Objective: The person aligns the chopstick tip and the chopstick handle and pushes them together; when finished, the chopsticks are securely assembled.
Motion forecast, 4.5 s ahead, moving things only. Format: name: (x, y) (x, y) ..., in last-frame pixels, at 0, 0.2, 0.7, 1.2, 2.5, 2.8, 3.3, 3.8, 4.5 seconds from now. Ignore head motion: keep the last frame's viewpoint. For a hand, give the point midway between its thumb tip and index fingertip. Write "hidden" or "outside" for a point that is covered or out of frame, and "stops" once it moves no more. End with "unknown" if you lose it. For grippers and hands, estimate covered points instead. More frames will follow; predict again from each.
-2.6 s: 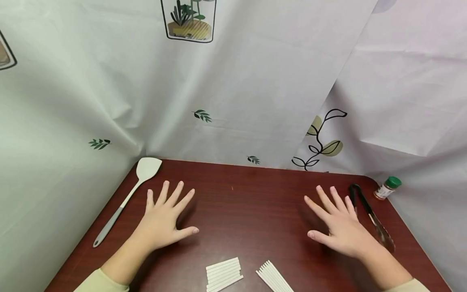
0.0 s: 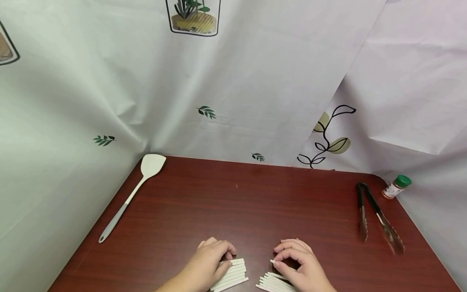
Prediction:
white chopstick handle: (230, 261) (229, 266) (231, 253) (237, 236) (240, 239) stops
white chopstick tip: (284, 267) (285, 264) (288, 248) (278, 229) (269, 241) (269, 242) (270, 245) (270, 239) (267, 224)
left hand: (230, 265) (228, 269) (229, 258) (239, 239) (245, 244) (245, 246) (248, 249) (246, 244) (244, 244)
right hand: (273, 268) (274, 264) (275, 247) (265, 230) (256, 245) (256, 247) (256, 248) (259, 242) (273, 218)

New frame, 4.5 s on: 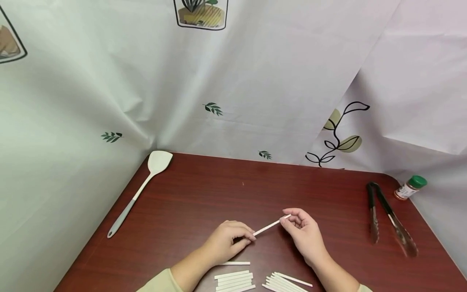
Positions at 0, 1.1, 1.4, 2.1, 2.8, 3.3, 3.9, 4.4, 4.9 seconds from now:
white chopstick handle: (245, 239) (250, 240) (243, 233) (224, 220) (215, 213) stops
white chopstick tip: (274, 224) (256, 211) (247, 205) (227, 196) (219, 190) stops
left hand: (251, 244) (251, 249) (243, 242) (223, 227) (214, 220) (214, 219) (220, 214) (235, 235) (243, 259)
right hand: (280, 218) (252, 211) (243, 206) (223, 194) (214, 187) (219, 188) (254, 206) (272, 218) (277, 242)

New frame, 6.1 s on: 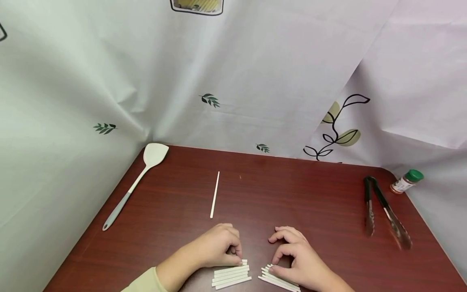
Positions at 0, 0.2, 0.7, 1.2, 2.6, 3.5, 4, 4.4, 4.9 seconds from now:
white chopstick handle: (235, 261) (235, 263) (236, 264) (236, 262) (241, 253) (246, 246) (247, 250) (248, 254) (249, 256)
white chopstick tip: (285, 273) (285, 271) (283, 269) (283, 268) (284, 251) (280, 252) (278, 257) stops
left hand: (236, 266) (234, 268) (234, 272) (233, 268) (244, 256) (251, 251) (253, 257) (254, 262) (256, 264)
right hand: (271, 274) (269, 274) (268, 271) (268, 270) (272, 250) (265, 253) (262, 259) (261, 262) (261, 266)

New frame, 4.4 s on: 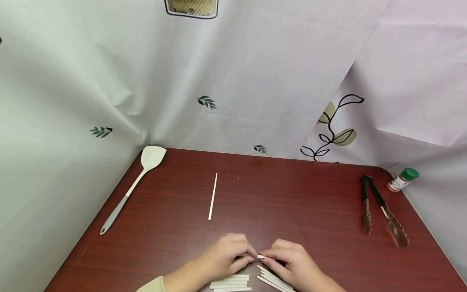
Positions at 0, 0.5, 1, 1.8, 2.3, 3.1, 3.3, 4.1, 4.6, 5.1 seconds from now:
white chopstick handle: (246, 255) (247, 257) (244, 246) (252, 245) (244, 240) (230, 218) (227, 215) (223, 210) stops
white chopstick tip: (277, 260) (277, 259) (277, 243) (272, 219) (252, 211) (234, 191) (232, 189) (228, 186) stops
left hand: (253, 263) (254, 265) (248, 251) (249, 256) (245, 253) (230, 226) (227, 222) stops
right hand: (260, 263) (260, 266) (271, 249) (273, 212) (251, 209) (231, 189) (228, 186) (225, 181) (227, 180) (262, 183)

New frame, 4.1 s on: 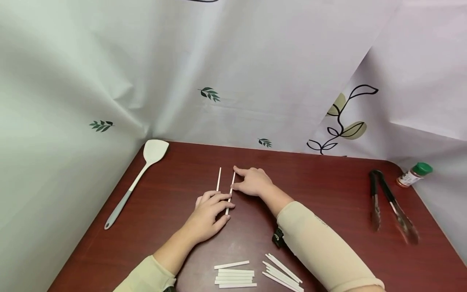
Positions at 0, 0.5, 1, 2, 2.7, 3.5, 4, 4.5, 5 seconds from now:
white chopstick handle: (231, 264) (231, 264) (231, 264) hidden (237, 265) (237, 267) (239, 264) (241, 244) (248, 254)
white chopstick tip: (285, 268) (285, 268) (285, 268) (285, 268) (284, 267) (283, 266) (281, 263) (285, 249) (282, 256)
left hand: (229, 214) (227, 214) (229, 218) (244, 261) (240, 272) (240, 275) (242, 271) (248, 246) (255, 258)
right hand: (229, 176) (231, 176) (267, 178) (273, 259) (271, 269) (272, 270) (271, 271) (270, 252) (267, 261)

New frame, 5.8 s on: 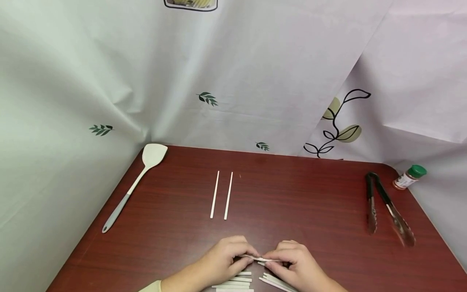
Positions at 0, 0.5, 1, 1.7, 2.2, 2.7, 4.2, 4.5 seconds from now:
white chopstick handle: (247, 256) (247, 258) (246, 258) (245, 256) (245, 248) (250, 250) (243, 217) (242, 215)
white chopstick tip: (277, 260) (277, 261) (277, 261) (275, 259) (276, 235) (270, 220) (245, 190) (244, 188)
left hand: (254, 263) (254, 264) (257, 266) (254, 261) (250, 252) (250, 255) (241, 223) (240, 220)
right hand: (262, 266) (261, 266) (261, 265) (262, 263) (278, 235) (274, 211) (243, 196) (241, 197)

